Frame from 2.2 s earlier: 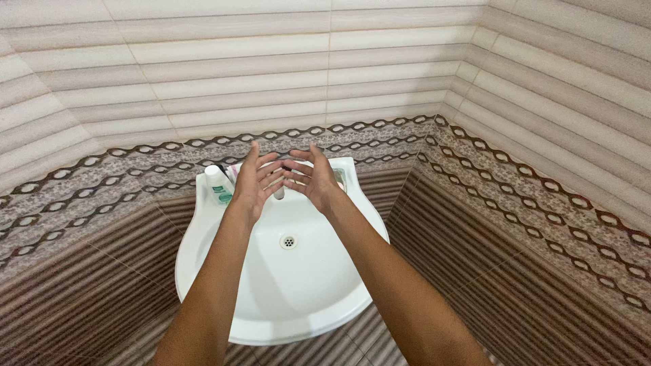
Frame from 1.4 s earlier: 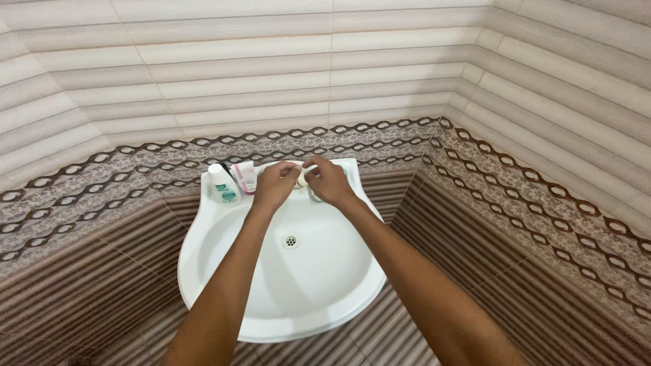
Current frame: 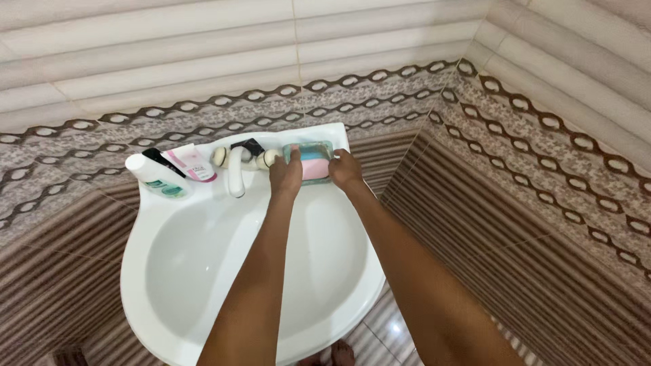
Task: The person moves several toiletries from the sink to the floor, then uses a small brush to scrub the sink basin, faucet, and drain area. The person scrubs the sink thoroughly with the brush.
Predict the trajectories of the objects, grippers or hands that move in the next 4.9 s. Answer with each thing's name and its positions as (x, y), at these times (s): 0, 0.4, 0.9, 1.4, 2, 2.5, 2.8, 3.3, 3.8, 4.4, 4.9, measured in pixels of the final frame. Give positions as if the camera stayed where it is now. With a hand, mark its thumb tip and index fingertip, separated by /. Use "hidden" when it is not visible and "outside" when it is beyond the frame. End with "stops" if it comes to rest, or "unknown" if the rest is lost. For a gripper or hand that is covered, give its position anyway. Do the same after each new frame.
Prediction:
green soap dish with pink soap: (310, 163) (317, 157) (355, 172) (516, 236) (644, 296) (614, 274) (561, 258) (494, 274) (473, 292) (472, 292) (438, 294)
left hand: (295, 145)/(279, 157) (307, 163)/(288, 159) (321, 145)/(310, 143) (402, 127)/(398, 134) (519, 208)/(506, 198) (536, 239)/(527, 232) (515, 242)/(510, 237) (458, 264)/(457, 256) (448, 278)/(449, 276) (448, 281)/(446, 281) (470, 275)/(469, 276)
right hand: (334, 160)/(336, 152) (337, 162)/(337, 159) (356, 158)/(356, 154) (440, 153)/(441, 148) (551, 239)/(551, 231) (575, 272)/(571, 265) (544, 271)/(543, 265) (476, 286)/(483, 279) (463, 300)/(467, 293) (463, 301)/(465, 298) (470, 277)/(476, 276)

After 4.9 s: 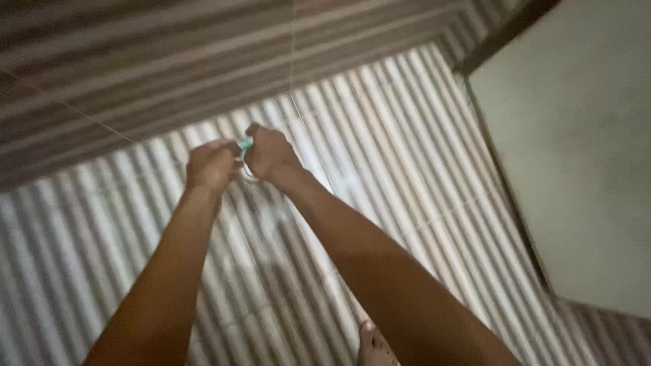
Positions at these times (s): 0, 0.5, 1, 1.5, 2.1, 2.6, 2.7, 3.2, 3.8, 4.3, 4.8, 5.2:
left hand: (236, 151)/(240, 151) outside/(27, 82) unknown
right hand: (244, 151)/(252, 136) (27, 15)/outside unknown

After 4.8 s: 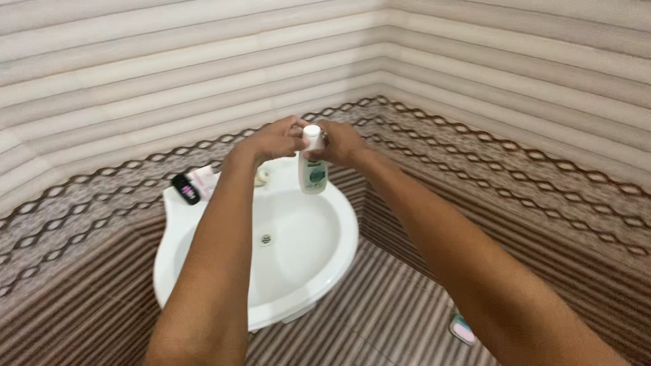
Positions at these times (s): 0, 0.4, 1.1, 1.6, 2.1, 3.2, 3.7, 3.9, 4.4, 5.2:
white bottle with green label: (313, 162) (409, 167) (464, 211) (433, 248) (426, 275) (429, 297) stops
left hand: (307, 144)/(309, 131) (422, 155)/(427, 140) (475, 193)/(479, 183) (449, 228)/(447, 221) (434, 253)/(436, 248) (427, 260)/(433, 254) (425, 241)/(424, 238) (421, 233)/(419, 232) (373, 207)/(377, 204) (223, 192)/(228, 187)
right hand: (307, 157)/(315, 130) (417, 159)/(425, 144) (472, 193)/(482, 184) (445, 227)/(449, 219) (435, 254)/(438, 247) (446, 267)/(444, 258) (438, 237)/(435, 235) (433, 234)/(431, 231) (384, 212)/(387, 209) (236, 197)/(238, 190)

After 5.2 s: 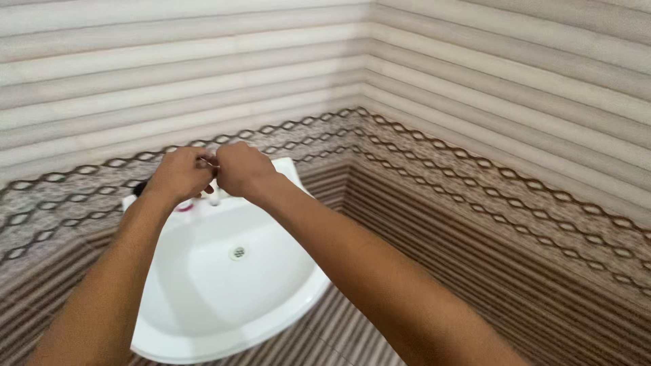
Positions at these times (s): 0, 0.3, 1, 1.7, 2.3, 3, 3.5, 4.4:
pink and white tube: (184, 205) (184, 205) (170, 195) (192, 217) (272, 215) (404, 215) (409, 228) (392, 274)
left hand: (211, 171)/(216, 167) (172, 176)/(174, 172) (161, 191)/(155, 187) (172, 208)/(177, 204) (255, 204)/(258, 202) (398, 207)/(400, 201) (404, 223)/(403, 221) (388, 270)/(390, 271)
right hand: (225, 176)/(227, 169) (187, 177)/(187, 173) (176, 181)/(161, 172) (201, 205)/(195, 204) (277, 203)/(274, 199) (415, 209)/(414, 204) (419, 225)/(415, 223) (403, 277)/(399, 274)

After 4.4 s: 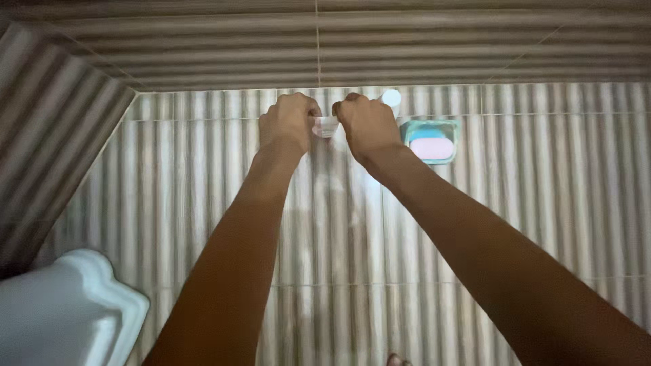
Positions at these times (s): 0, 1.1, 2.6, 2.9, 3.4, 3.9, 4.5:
left hand: (310, 123)/(315, 121) (266, 90)/(278, 88) unknown
right hand: (357, 124)/(342, 117) (366, 88)/(342, 75) unknown

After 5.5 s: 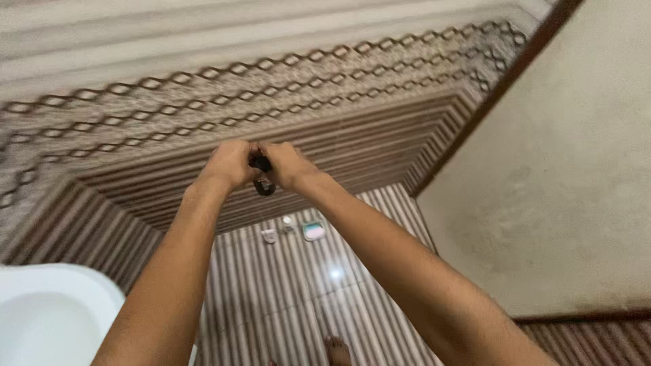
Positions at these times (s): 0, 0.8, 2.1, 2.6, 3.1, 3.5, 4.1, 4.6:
black bottle with pink label: (262, 175) (293, 204) (296, 236) (301, 237) (301, 237) (301, 237) hidden hidden
left hand: (256, 176)/(259, 159) (293, 211)/(293, 204) (294, 238)/(294, 233) (288, 234)/(290, 229) (274, 220)/(273, 223) (225, 229)/(224, 228) outside outside
right hand: (261, 171)/(255, 152) (298, 209)/(297, 202) (302, 239)/(299, 233) (302, 238)/(302, 231) (279, 226)/(279, 224) (233, 227)/(235, 227) (13, 322)/(3, 315) outside

